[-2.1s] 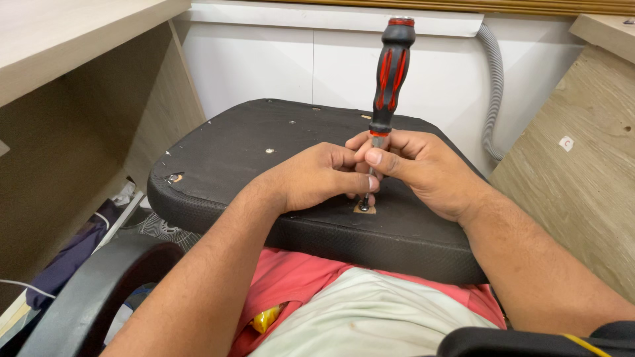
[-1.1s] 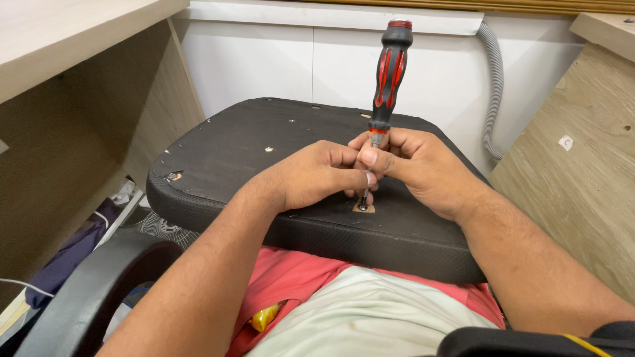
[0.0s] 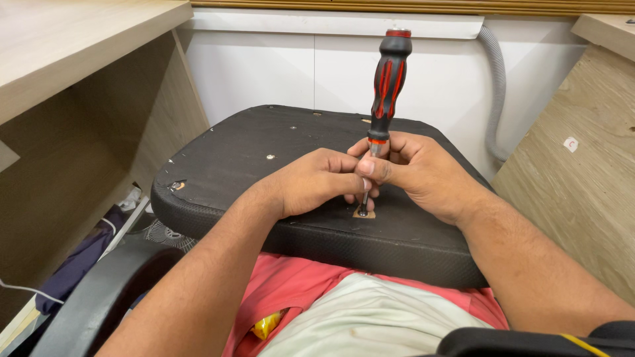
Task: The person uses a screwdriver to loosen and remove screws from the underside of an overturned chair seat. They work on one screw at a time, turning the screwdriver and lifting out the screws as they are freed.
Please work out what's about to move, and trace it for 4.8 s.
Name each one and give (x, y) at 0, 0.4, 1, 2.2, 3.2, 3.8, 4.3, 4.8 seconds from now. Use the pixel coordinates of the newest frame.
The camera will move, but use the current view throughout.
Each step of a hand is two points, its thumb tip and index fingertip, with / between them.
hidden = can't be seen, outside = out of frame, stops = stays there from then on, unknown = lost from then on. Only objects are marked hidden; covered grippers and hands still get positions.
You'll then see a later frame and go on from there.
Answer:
black padded chair seat: (315, 175) (315, 175) (315, 175) (315, 175) (315, 175) (315, 175) (323, 166) (334, 153)
left hand: (368, 179)/(374, 192) (369, 176)/(374, 191) (366, 185)/(376, 191) (366, 189)/(373, 193) (373, 195)/(376, 193) (374, 196)/(373, 200) (372, 205)/(366, 210) (375, 198)/(367, 204)

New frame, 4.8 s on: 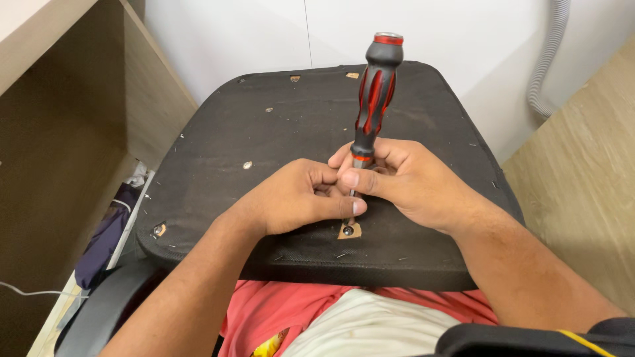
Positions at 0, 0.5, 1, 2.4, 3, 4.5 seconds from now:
red and black screwdriver: (370, 121) (394, 112) (387, 114) (375, 134) (355, 143) (354, 138)
black padded chair seat: (317, 162) (318, 162) (318, 162) (331, 153) (333, 157) (331, 159)
small black screw: (348, 230) (350, 229) hidden hidden (362, 224) (364, 220)
left hand: (362, 208)/(355, 209) (359, 226)/(357, 214) (359, 234)/(353, 210) (358, 239)/(352, 224) (352, 240)/(361, 230) (355, 236)/(359, 226)
right hand: (344, 172)/(334, 167) (358, 152)/(356, 160) (359, 154)/(363, 166) (352, 179)/(356, 184) (350, 195)/(348, 191) (350, 197)/(350, 193)

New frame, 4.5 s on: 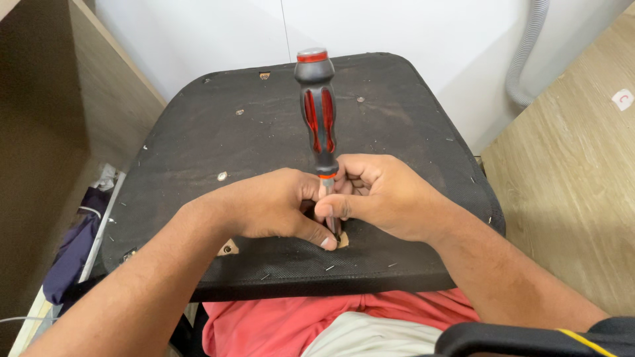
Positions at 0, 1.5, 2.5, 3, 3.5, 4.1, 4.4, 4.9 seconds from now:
red and black screwdriver: (322, 139) (320, 122) (327, 117) (330, 118) (313, 118) (308, 134) stops
black padded chair seat: (300, 165) (283, 197) (269, 196) (269, 196) (269, 196) (260, 197) (264, 200) (264, 200)
small black screw: (336, 238) hidden hidden (329, 218) (328, 217) (314, 235) (314, 243) (319, 236)
left hand: (332, 250)/(337, 234) (337, 232)/(331, 214) (337, 229)/(323, 215) (331, 212)/(340, 199) (332, 216)/(335, 208) (321, 230)/(316, 232) (319, 238)/(320, 238) (325, 221)/(327, 214)
right hand: (324, 206)/(325, 199) (317, 185)/(324, 189) (315, 181)/(331, 182) (317, 180)/(328, 175) (313, 178)/(308, 176) (300, 197)/(308, 205) (299, 204)/(308, 203) (302, 191)/(301, 197)

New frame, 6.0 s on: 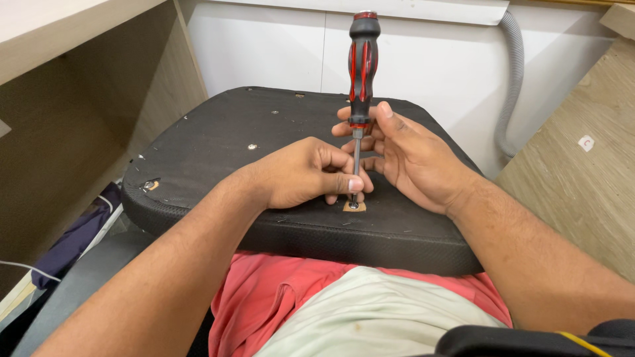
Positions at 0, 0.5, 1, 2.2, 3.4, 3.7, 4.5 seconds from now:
red and black screwdriver: (360, 98) (372, 98) (373, 98) (370, 97) (368, 96) (378, 98) (395, 101)
right hand: (387, 101)/(342, 119) (366, 116)/(349, 126) (366, 115)/(349, 125) (361, 140)/(338, 143) (351, 141)/(329, 159) (355, 142)/(335, 158) (349, 140)/(339, 162)

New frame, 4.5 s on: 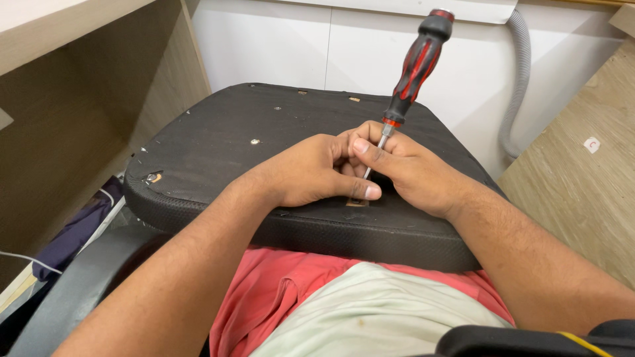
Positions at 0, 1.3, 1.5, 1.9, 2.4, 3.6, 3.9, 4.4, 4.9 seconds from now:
red and black screwdriver: (403, 97) (384, 89) (370, 87) (369, 89) (376, 87) (380, 90) (369, 91) (369, 90) (376, 93)
left hand: (375, 192)/(363, 180) (371, 185)/(362, 180) (372, 189)/(359, 184) (374, 179)/(375, 182) (374, 183)/(362, 185) (373, 186)/(363, 186) (369, 191)/(354, 194) (365, 187)/(352, 183) (361, 193)/(359, 183)
right hand: (356, 136)/(345, 157) (354, 138)/(348, 148) (355, 145)/(351, 141) (364, 140)/(344, 157) (360, 137)/(343, 156) (355, 146)/(335, 160) (345, 153)/(329, 172) (348, 146)/(340, 170) (355, 137)/(353, 172)

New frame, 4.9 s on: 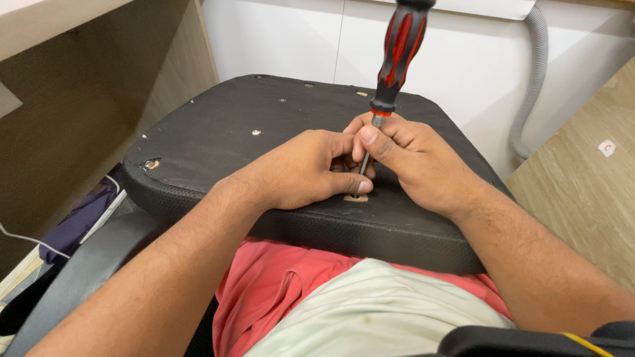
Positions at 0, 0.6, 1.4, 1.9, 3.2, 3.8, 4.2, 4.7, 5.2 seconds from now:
red and black screwdriver: (390, 82) (389, 75) (383, 83) (378, 79) (405, 80) (398, 79) (395, 80) stops
left hand: (370, 187)/(367, 177) (372, 192)/(359, 180) (372, 185)/(370, 183) (368, 177)/(362, 177) (371, 178)/(357, 177) (370, 175)/(374, 178) (374, 183)/(381, 171) (368, 172)/(373, 178) (367, 173)/(367, 175)
right hand: (366, 128)/(362, 165) (371, 125)/(355, 163) (364, 137)/(352, 128) (361, 134)/(344, 146) (362, 133)/(350, 156) (363, 131)/(345, 154) (361, 136)/(346, 154) (359, 136)/(351, 157) (359, 136)/(351, 152)

